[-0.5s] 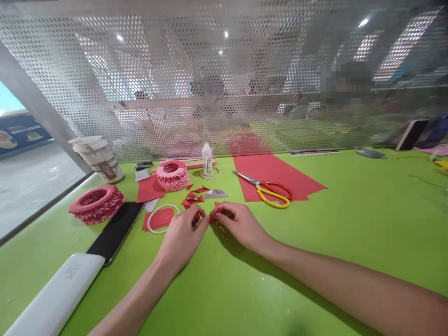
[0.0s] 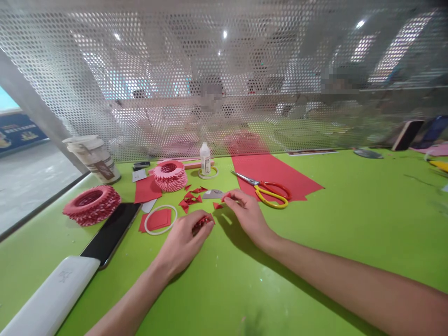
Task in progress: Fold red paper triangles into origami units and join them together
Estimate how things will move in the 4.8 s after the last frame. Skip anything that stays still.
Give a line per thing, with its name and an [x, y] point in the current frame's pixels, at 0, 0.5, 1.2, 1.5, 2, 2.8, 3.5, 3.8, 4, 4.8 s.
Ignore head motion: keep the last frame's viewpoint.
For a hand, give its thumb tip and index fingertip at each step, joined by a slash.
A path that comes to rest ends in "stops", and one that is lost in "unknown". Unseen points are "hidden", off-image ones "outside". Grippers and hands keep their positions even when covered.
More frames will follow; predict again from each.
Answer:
joined red origami strip: [202, 222] [206, 230] [211, 232] [211, 232] [212, 232] [194, 219] stops
folded red paper triangle: [225, 199] [225, 214] [224, 224] [224, 224] [223, 227] [212, 225] [215, 220] stops
left hand: [211, 220]/[213, 229] [207, 218]/[210, 240] [208, 233]/[217, 231] [205, 235]/[212, 225] [204, 234]/[213, 226] [196, 202]/[205, 224] [194, 204]/[202, 221] [212, 222]/[208, 220] stops
right hand: [224, 197]/[224, 203] [223, 215]/[222, 219] [221, 225]/[219, 230] [221, 227]/[218, 230] [220, 228]/[216, 232] [218, 214]/[212, 210] [210, 224]/[210, 218] [211, 223]/[214, 223] [211, 230]/[214, 221] [209, 225]/[213, 221]

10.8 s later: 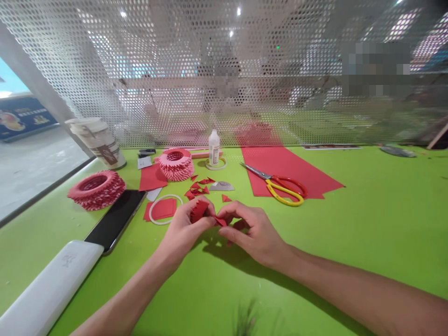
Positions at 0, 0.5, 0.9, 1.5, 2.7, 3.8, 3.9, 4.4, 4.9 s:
joined red origami strip: [199, 210] [200, 212] [202, 215] [211, 222] [217, 230] [216, 229] [216, 229] [215, 227] [199, 220]
folded red paper triangle: [221, 221] [225, 217] [229, 214] [237, 218] [234, 224] [234, 228] [234, 227] [232, 229] [232, 222]
left hand: [217, 220]/[213, 217] [223, 221]/[217, 218] [222, 219]/[217, 222] [220, 223]/[218, 235] [228, 232]/[217, 247] [225, 230]/[223, 242] [226, 231]/[223, 241] [224, 229]/[223, 240] [220, 225]/[217, 222]
right hand: [215, 230]/[216, 222] [221, 217]/[223, 220] [224, 216]/[225, 222] [236, 219]/[233, 223] [231, 225]/[229, 231] [230, 229]/[227, 233] [229, 228]/[227, 232] [232, 229]/[226, 232] [226, 223]/[227, 229]

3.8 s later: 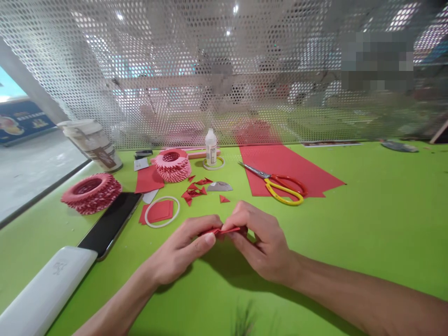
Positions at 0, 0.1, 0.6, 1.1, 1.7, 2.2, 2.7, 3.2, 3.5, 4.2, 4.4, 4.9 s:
joined red origami strip: [212, 232] [212, 232] [211, 230] [195, 223] [185, 212] [183, 205] [178, 201] [207, 222] [209, 223] [224, 224] [224, 225] [227, 225]
folded red paper triangle: [231, 231] [231, 230] [228, 232] [229, 224] [208, 207] [202, 198] [198, 199] [194, 200] stops
folded red paper triangle: [224, 200] [224, 200] [224, 200] [224, 200] [224, 200] [223, 199] [210, 197] [227, 219] [235, 213] [243, 219] stops
left hand: [220, 233]/[220, 246] [222, 234]/[220, 245] [220, 233]/[220, 244] [217, 228]/[214, 224] [202, 206]/[201, 217] [198, 200]/[196, 210] [195, 196]/[195, 206] [224, 218]/[222, 229] [224, 216]/[222, 229] [229, 221]/[233, 237] [229, 219]/[233, 238] [229, 217]/[232, 242]
right hand: [226, 232]/[223, 236] [225, 231]/[223, 236] [229, 232]/[221, 236] [223, 226]/[223, 231] [245, 190]/[237, 192] [225, 203]/[219, 201] [204, 202]/[200, 199] [219, 220]/[226, 223] [229, 213]/[233, 222] [239, 221]/[234, 220] [239, 222]/[232, 221] [238, 222]/[232, 224]

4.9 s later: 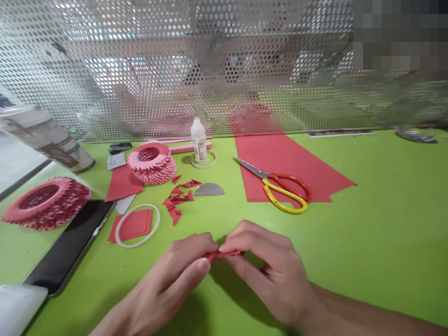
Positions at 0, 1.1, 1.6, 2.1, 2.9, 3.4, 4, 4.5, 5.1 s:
joined red origami strip: [211, 257] [212, 257] [213, 258] [212, 260] [211, 261] [212, 263] [215, 258] [214, 265] [184, 239]
folded red paper triangle: [230, 253] [229, 254] [230, 258] [227, 262] [232, 276] [229, 269] [223, 261] [210, 238] [199, 218]
left hand: [212, 253]/[217, 275] [216, 254]/[220, 278] [217, 256]/[221, 276] [217, 260]/[211, 280] [216, 264]/[211, 279] [221, 268]/[212, 285] [219, 257]/[207, 278] [221, 262]/[213, 280] [199, 235]/[198, 243]
right hand: [224, 254]/[216, 260] [225, 254]/[215, 261] [226, 258]/[218, 263] [225, 263]/[217, 267] [227, 269]/[224, 281] [226, 267]/[220, 273] [228, 260]/[220, 268] [226, 214]/[222, 214] [197, 213]/[199, 218]

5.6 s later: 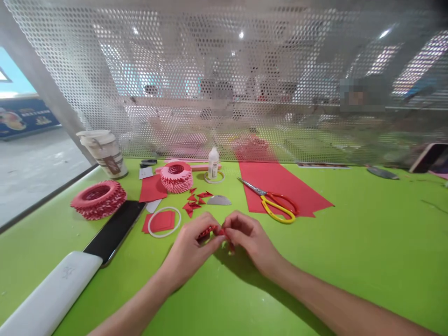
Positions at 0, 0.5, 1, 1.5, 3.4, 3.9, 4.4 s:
joined red origami strip: [204, 234] [206, 236] [221, 242] [222, 244] [222, 248] [221, 246] hidden
folded red paper triangle: [225, 233] [228, 232] [238, 240] stops
left hand: [222, 235]/[219, 241] [223, 232]/[221, 243] [225, 238]/[225, 257] [224, 243]/[224, 263] [227, 247]/[223, 265] [224, 243]/[220, 265] unknown
right hand: [220, 232]/[224, 230] [226, 229]/[226, 236] [232, 239]/[231, 241] [234, 242]/[231, 246] stops

